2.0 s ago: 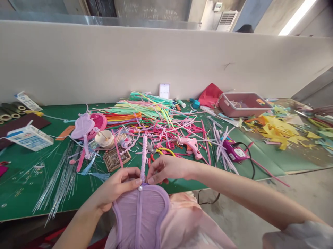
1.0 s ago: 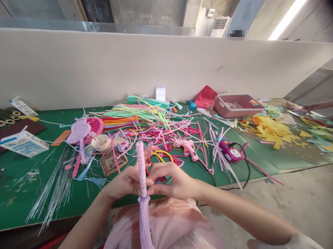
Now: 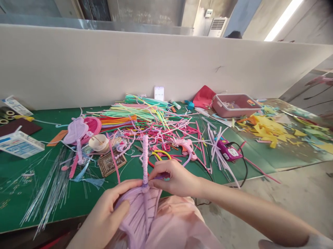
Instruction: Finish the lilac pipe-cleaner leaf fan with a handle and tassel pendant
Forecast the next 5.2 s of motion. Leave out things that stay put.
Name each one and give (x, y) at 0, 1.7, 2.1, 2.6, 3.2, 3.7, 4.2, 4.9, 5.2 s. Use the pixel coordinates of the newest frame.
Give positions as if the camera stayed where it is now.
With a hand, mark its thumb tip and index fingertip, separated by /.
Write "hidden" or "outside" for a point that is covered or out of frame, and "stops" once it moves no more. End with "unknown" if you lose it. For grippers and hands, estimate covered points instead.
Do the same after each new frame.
lilac pipe-cleaner leaf fan: (142, 211) (140, 179) (144, 173) (147, 179) (149, 191) (150, 197) (148, 194) (164, 185) (153, 189)
purple pipe cleaner: hidden (197, 156) (194, 152) (199, 156) (194, 147) (195, 153) (198, 154) (201, 154) (203, 155)
right hand: (150, 183)/(148, 185) (149, 171)/(148, 167) (148, 161)/(147, 162) (149, 159)/(151, 160) (158, 172)/(153, 177) (153, 177)/(151, 177) (153, 171)/(155, 171) (163, 161)/(162, 162) (164, 163)/(154, 169)

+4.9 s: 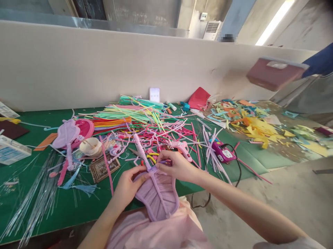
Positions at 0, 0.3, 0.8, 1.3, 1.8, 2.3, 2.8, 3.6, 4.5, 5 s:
lilac pipe-cleaner leaf fan: (158, 191) (147, 195) (148, 203) (147, 203) (147, 204) (147, 205) (146, 202) (150, 204) (131, 220) (129, 221)
purple pipe cleaner: (195, 158) (197, 158) (197, 160) (197, 161) (197, 160) (193, 161) (180, 150) (201, 170) (189, 181) (186, 173)
left hand: (152, 174)/(152, 171) (146, 176)/(146, 170) (149, 180)/(145, 183) (144, 182)/(144, 178) (146, 180)/(145, 181) (145, 179)/(141, 182) (143, 187)/(147, 181) (145, 185)/(143, 187) (135, 180)/(141, 177) (136, 181)/(140, 179)
right hand: (157, 166)/(157, 166) (159, 167)/(148, 174) (159, 175)/(150, 182) (161, 177)/(151, 183) (157, 175)/(153, 180) (161, 180)/(155, 184) (154, 177)/(153, 181) (153, 179)/(149, 183) (145, 201)/(138, 196) (146, 187)/(139, 188)

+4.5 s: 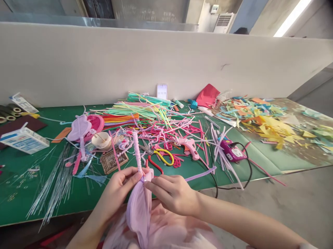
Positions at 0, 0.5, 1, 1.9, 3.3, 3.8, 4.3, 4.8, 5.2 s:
lilac pipe-cleaner leaf fan: (140, 207) (139, 208) (140, 212) (146, 196) (148, 197) (152, 203) (161, 195) (167, 195) (166, 198)
purple pipe cleaner: (198, 176) (194, 168) (196, 162) (193, 186) (195, 162) hidden hidden hidden hidden
left hand: (144, 172)/(149, 170) (145, 173)/(149, 172) (146, 196)/(143, 186) (147, 171)/(146, 173) (148, 178)/(147, 179) (163, 171)/(161, 159) (152, 165)/(151, 168) (160, 171)/(159, 173) (160, 169)/(152, 163)
right hand: (154, 192)/(146, 187) (155, 179)/(148, 180) (151, 177)/(148, 182) (150, 175)/(147, 175) (149, 179)/(148, 177) (154, 177)/(154, 173) (160, 170)/(158, 170) (163, 173)/(162, 171) (164, 176)/(159, 173)

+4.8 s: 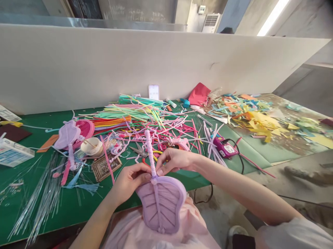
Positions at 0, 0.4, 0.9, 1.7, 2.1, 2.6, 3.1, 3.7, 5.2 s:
lilac pipe-cleaner leaf fan: (160, 201) (160, 204) (158, 198) (155, 194) (156, 198) (156, 197) (152, 206) (153, 189) (145, 210)
left hand: (153, 176)/(152, 178) (153, 174)/(145, 168) (172, 207)/(153, 174) (146, 192)/(153, 170) (157, 180)/(158, 173) (153, 175)/(151, 177) (148, 173)/(146, 178) (148, 179)/(144, 165) (130, 177)/(138, 170)
right hand: (155, 178)/(155, 176) (156, 182)/(152, 178) (148, 172)/(152, 173) (153, 172)/(157, 167) (151, 177)/(155, 174) (155, 174)/(155, 172) (153, 179)/(151, 172) (146, 165)/(151, 164) (145, 185)/(147, 181)

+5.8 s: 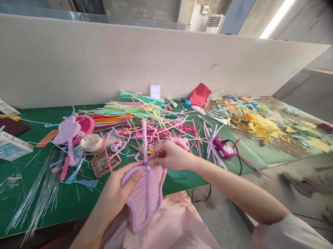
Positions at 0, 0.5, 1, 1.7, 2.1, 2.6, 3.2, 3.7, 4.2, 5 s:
lilac pipe-cleaner leaf fan: (145, 192) (144, 206) (138, 184) (131, 191) (132, 153) (133, 149) (135, 161) (140, 167) (149, 196) (148, 201)
left hand: (143, 168)/(144, 161) (138, 168)/(145, 168) (131, 160)/(142, 156) (134, 153)/(145, 153) (121, 145)/(135, 143) (126, 155)/(124, 153) (118, 157)/(120, 152) (127, 170)/(128, 164) (150, 176)/(150, 165) (152, 175)/(150, 172)
right hand: (147, 165)/(148, 165) (146, 176)/(149, 166) (139, 155)/(147, 156) (147, 163)/(145, 158) (154, 132)/(155, 141) (147, 129)/(149, 137) (146, 145)/(153, 144) (151, 149)/(154, 150) (146, 174)/(148, 173) (153, 175)/(152, 177)

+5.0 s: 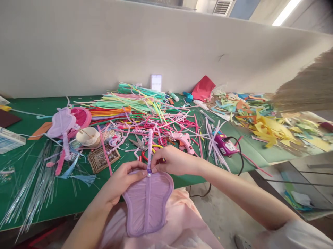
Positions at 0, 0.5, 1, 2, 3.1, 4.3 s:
lilac pipe-cleaner leaf fan: (148, 198) (153, 202) (146, 193) (149, 198) (148, 186) (147, 188)
left hand: (151, 171)/(150, 168) (152, 176)/(149, 180) (162, 151)/(163, 150) (152, 177)/(145, 165) (148, 168)/(150, 163) (144, 170)/(147, 165)
right hand: (152, 171)/(151, 173) (153, 177)/(154, 173) (158, 168)/(153, 172) (148, 183)/(146, 173) (152, 164)/(152, 168) (152, 168)/(155, 168)

